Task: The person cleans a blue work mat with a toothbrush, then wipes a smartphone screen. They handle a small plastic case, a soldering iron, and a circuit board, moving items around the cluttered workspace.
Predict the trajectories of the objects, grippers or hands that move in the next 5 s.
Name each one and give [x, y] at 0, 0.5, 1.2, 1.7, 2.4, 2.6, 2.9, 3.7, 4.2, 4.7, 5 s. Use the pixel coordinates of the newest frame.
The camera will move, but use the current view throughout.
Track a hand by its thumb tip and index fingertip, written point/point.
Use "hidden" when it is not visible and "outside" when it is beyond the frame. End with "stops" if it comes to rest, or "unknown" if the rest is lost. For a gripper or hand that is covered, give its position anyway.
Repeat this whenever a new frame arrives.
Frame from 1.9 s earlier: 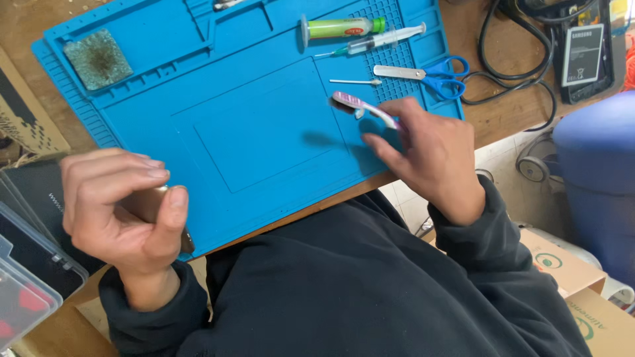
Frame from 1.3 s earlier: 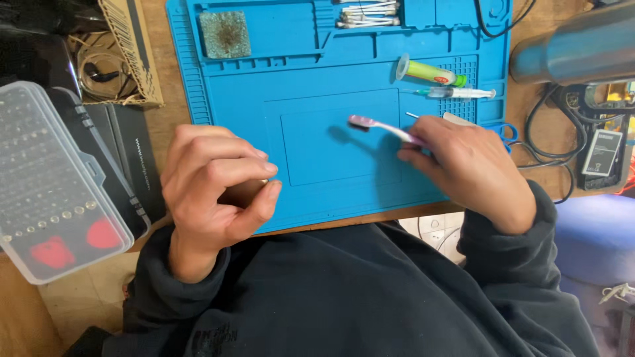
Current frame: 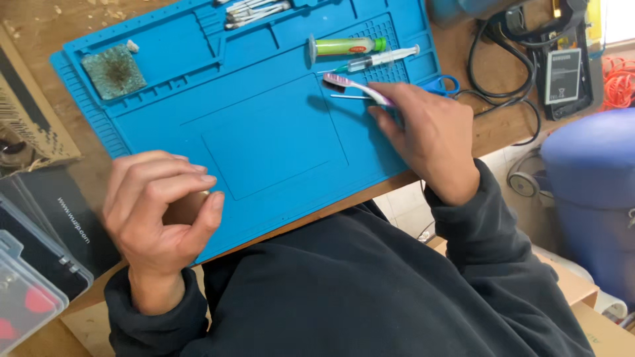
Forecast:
pink and white toothbrush: [378, 96] [282, 74] [274, 44] [357, 34] [176, 60] [173, 51] [363, 35] [318, 20] [446, 93] [457, 89] [439, 51]
gold smartphone: [186, 207] [163, 237] [152, 233] [160, 231] [152, 239] [153, 239] [158, 237] [166, 223] [178, 218] stops
blue-handled scissors: [437, 86] [437, 86] [437, 86] [437, 86] [437, 86] [437, 86] [437, 86] [437, 86] [437, 86] [432, 90] [417, 33]
green flux tube: [346, 47] [346, 47] [340, 47] [337, 47] [183, 74] [174, 51] [168, 55] stops
clear syringe with green needle: [380, 60] [380, 60] hidden hidden hidden hidden [354, 39] [294, 29] [304, 30] stops
single cotton swab: [349, 96] [264, 87] [253, 57] stops
left hand: [221, 194]/[208, 185] [191, 213]/[187, 211] [183, 211]/[180, 204] [194, 211]/[185, 206] [180, 214]/[176, 212] [180, 214]/[176, 213] [189, 217]/[181, 212] [198, 204]/[192, 200] [209, 201]/[199, 196] stops
right hand: [373, 113]/[374, 88] [284, 93]/[292, 81] [277, 54]/[289, 46] [353, 63]/[361, 35] [182, 55]/[184, 51] [192, 48]/[164, 36] [356, 61]/[367, 45] [317, 41]/[309, 4] [436, 123]/[452, 81] [429, 120]/[457, 84] [410, 71]/[457, 38]

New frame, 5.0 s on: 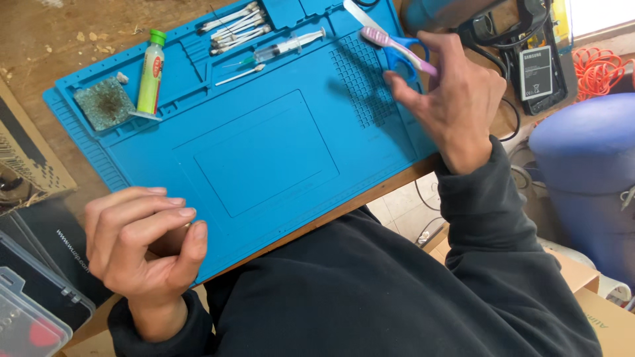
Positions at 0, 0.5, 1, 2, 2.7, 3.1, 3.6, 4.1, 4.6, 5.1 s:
pink and white toothbrush: [412, 57] [367, 105] [359, 106] [326, 173] [254, 242] [214, 187] [251, 242] [333, 160] [312, 230] [333, 217]
gold smartphone: [169, 241] [161, 242] [154, 247] [146, 246] [128, 257] [112, 269] [110, 272] [117, 266] [126, 263] [129, 257]
blue-handled scissors: [389, 42] [371, 45] stops
left hand: [198, 221]/[188, 219] [192, 225]/[181, 217] [183, 233]/[173, 223] [174, 231]/[165, 222] [156, 245]/[152, 230] [132, 266]/[140, 242] [134, 263]/[139, 247] [140, 258]/[140, 242] [148, 256]/[142, 238] [158, 251]/[143, 229]
right hand: [387, 77]/[427, 43] [374, 122]/[373, 109] [373, 125]/[362, 110] [349, 190]/[326, 174] [277, 246]/[253, 245] [249, 200]/[219, 189] [272, 242]/[247, 242] [351, 176]/[336, 159] [341, 241]/[314, 227] [354, 228]/[336, 215]

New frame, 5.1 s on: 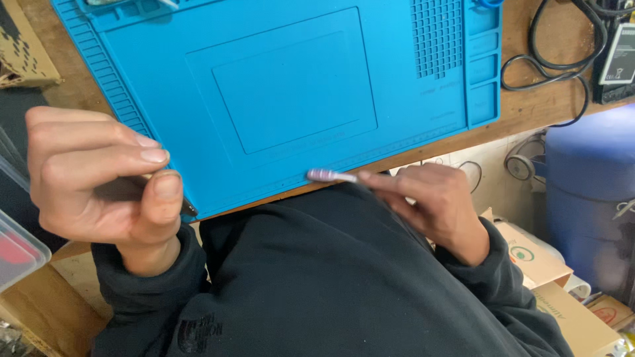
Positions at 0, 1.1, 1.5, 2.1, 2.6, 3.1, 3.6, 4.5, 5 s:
pink and white toothbrush: [359, 179] [445, 109] [408, 196] [423, 106] [371, 145] [375, 98] [310, 141] [341, 194] [396, 134]
gold smartphone: [134, 188] [146, 179] [147, 165] [145, 171] [142, 168] [142, 175] [133, 189] [141, 187] [148, 185]
left hand: [171, 187]/[152, 156] [175, 179]/[152, 154] [184, 169]/[156, 138] [183, 172]/[156, 145] [181, 172]/[150, 145] [178, 180]/[157, 151] [169, 186]/[153, 164] [172, 191]/[155, 161] [185, 191]/[161, 161]
right hand: [379, 196]/[364, 179] [451, 135]/[452, 114] [427, 211]/[408, 196] [431, 140]/[426, 109] [383, 171]/[373, 144] [384, 122]/[382, 107] [334, 165]/[314, 144] [375, 212]/[347, 194] [413, 162]/[396, 134]

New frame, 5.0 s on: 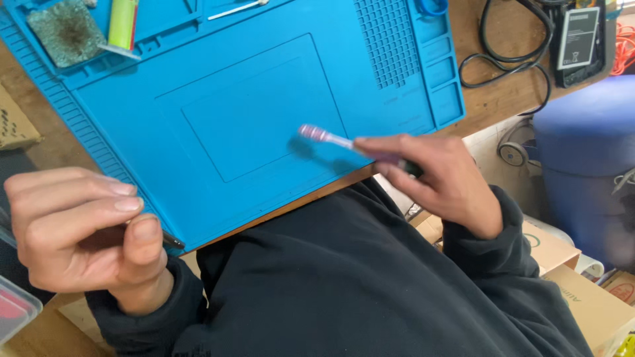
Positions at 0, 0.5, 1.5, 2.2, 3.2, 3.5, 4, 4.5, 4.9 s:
pink and white toothbrush: [359, 147] [454, 103] [351, 30] [214, 52] [234, 189] [268, 175] outside stops
gold smartphone: [117, 230] [116, 214] [118, 230] [124, 244] [121, 226] [122, 270] [190, 233] [303, 152] [262, 132]
left hand: [153, 231]/[130, 206] [157, 207]/[131, 188] [151, 222]/[133, 203] [138, 238]/[131, 220] [136, 240]/[121, 207] [44, 312]/[72, 265] outside/[43, 344] [286, 222]/[272, 206] [275, 189]/[247, 188]
right hand: [378, 171]/[359, 147] [443, 139]/[441, 108] [365, 78]/[361, 33] [291, 94]/[270, 52] [293, 170]/[280, 154] [315, 152]/[302, 127] [263, 243]/[259, 221] [334, 83]/[295, 99] [327, 107]/[242, 133]

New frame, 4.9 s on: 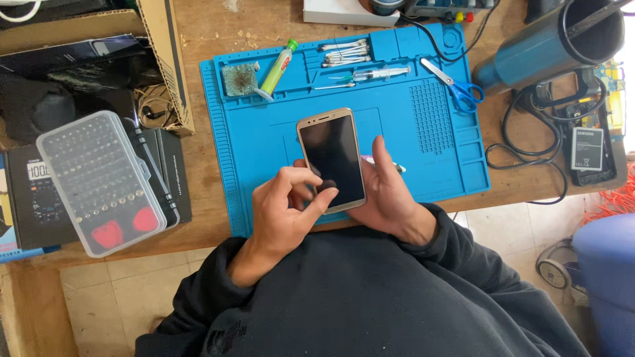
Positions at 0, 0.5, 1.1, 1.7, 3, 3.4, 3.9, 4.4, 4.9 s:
pink and white toothbrush: [371, 161] [371, 161] [378, 176] [348, 184] outside outside hidden hidden hidden
gold smartphone: [331, 161] [406, 132] [398, 146] [401, 152] stops
blue-handled scissors: [452, 85] [452, 85] [452, 85] [435, 88] outside outside outside outside outside
left hand: [334, 196]/[316, 188] [342, 199]/[341, 190] [328, 175]/[326, 168] [319, 170]/[315, 164] [303, 168]/[298, 139] [316, 182]/[320, 166] [327, 189]/[330, 183] [331, 194]/[333, 188] [330, 201]/[335, 191]
right hand: [385, 145]/[323, 152] [415, 126]/[442, 83] [413, 132]/[407, 111] [442, 107]/[445, 90] outside outside outside outside outside

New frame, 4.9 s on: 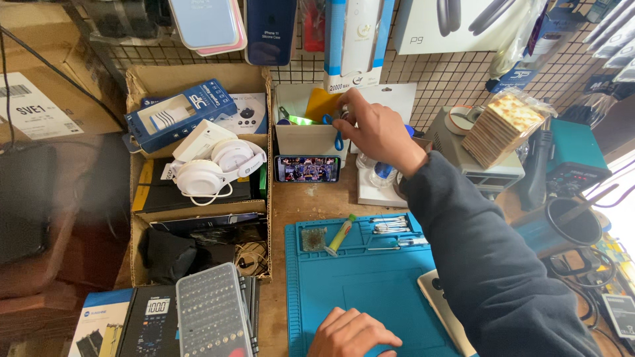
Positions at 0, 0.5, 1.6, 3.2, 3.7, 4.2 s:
green flux tube: [340, 234] [340, 234] [340, 234] [351, 235] [327, 127] hidden
left hand: [401, 353]/[399, 344] [403, 353]/[399, 345] [398, 356]/[401, 355] [413, 346]/[397, 356] unknown
right hand: [337, 127]/[342, 112] [335, 135]/[342, 114] [344, 119]/[353, 95] [353, 251]/[352, 234] [322, 134]/[329, 123] [312, 153]/[325, 150]

